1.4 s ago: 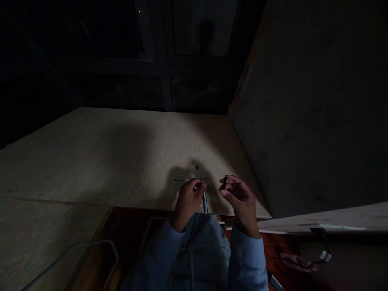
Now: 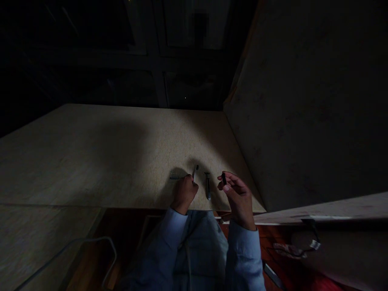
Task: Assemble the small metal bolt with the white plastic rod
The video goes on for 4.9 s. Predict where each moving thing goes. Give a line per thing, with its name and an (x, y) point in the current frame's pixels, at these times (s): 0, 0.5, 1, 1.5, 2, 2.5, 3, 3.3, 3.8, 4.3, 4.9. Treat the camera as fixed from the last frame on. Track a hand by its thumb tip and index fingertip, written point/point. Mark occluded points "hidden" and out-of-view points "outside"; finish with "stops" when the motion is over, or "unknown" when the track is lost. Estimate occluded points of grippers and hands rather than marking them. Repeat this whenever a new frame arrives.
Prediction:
small dark razor cartridge: (224, 179) (213, 181) (209, 186) (206, 188) (204, 188) (201, 188) (202, 188) (207, 185) (205, 186) (202, 187) (193, 191)
white toothbrush with dark bristles: (193, 179) (180, 184) (186, 200) (184, 199) (181, 197) (177, 196) (175, 195) (184, 205) (183, 201) (177, 189) (174, 193)
left hand: (193, 185)/(195, 183) (182, 190)/(185, 183) (185, 209)/(195, 191) (179, 209)/(191, 192) (178, 206)/(190, 191) (178, 204)/(186, 191) (177, 202)/(186, 189) (182, 211)/(193, 198) (181, 206)/(190, 196) (179, 195)/(185, 187) (189, 194)/(190, 200)
right hand: (223, 186)/(225, 174) (210, 189)/(214, 176) (206, 194)/(209, 178) (204, 198)/(205, 179) (204, 197)/(202, 178) (202, 200)/(201, 180) (202, 199)/(202, 178) (207, 197)/(207, 179) (202, 198)/(205, 181) (195, 196)/(203, 181) (188, 197)/(194, 186)

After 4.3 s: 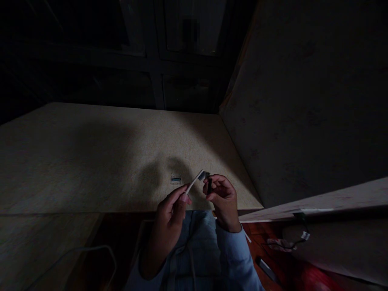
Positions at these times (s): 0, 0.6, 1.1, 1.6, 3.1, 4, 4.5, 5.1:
small dark razor cartridge: (210, 186) (200, 190) (200, 193) (196, 192) (199, 194) (202, 198) (208, 194) (212, 194)
white toothbrush with dark bristles: (190, 188) (187, 190) (189, 188) (184, 185) (179, 187) (185, 190) (195, 196) (201, 202)
left hand: (189, 194)/(191, 187) (198, 193)/(197, 199) (197, 192)/(196, 202) (190, 187)/(191, 196) (185, 191)/(190, 188) (190, 195)/(194, 192) (194, 202)/(198, 198) (198, 210)/(204, 200)
right hand: (204, 195)/(210, 180) (196, 196)/(201, 186) (197, 196)/(203, 188) (200, 197)/(200, 197) (196, 203)/(199, 187) (199, 206)/(203, 191) (204, 202)/(208, 187) (211, 199)/(214, 184)

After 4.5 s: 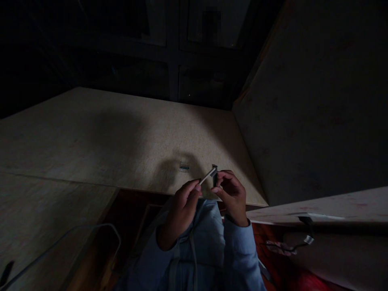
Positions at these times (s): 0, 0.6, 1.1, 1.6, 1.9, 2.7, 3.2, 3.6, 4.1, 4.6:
white toothbrush with dark bristles: (202, 181) (208, 187) (203, 185) (206, 189) (202, 182) (201, 180) (206, 185) (202, 180) (201, 178) (205, 184)
left hand: (202, 186)/(205, 184) (205, 193)/(212, 186) (202, 192)/(205, 184) (202, 194)/(206, 188) (200, 187)/(203, 182) (199, 187)/(203, 180) (204, 190)/(208, 187) (201, 185)/(205, 181) (199, 183)/(203, 179) (203, 188)/(207, 184)
right hand: (211, 187)/(216, 175) (218, 185)/(222, 173) (213, 188)/(216, 175) (217, 184)/(221, 171) (212, 188)/(215, 175) (212, 188)/(214, 174) (220, 185)/(218, 171) (218, 185)/(212, 170) (218, 185)/(212, 170) (221, 182)/(216, 169)

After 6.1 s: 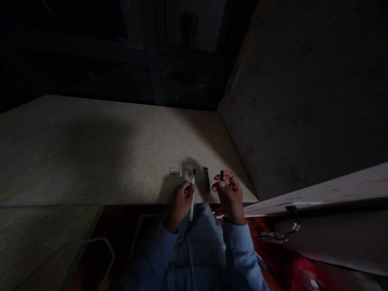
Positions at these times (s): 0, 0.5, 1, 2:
small dark razor cartridge: (222, 176) (230, 179) (246, 183) (244, 180)
white toothbrush with dark bristles: (192, 195) (202, 193) (226, 189) (227, 186)
left hand: (194, 185)/(196, 188) (203, 184)/(201, 178) (225, 185)/(225, 174) (229, 180)/(226, 174)
right hand: (221, 182)/(223, 174) (229, 184)/(231, 177) (246, 186)/(246, 181) (245, 183)/(242, 183)

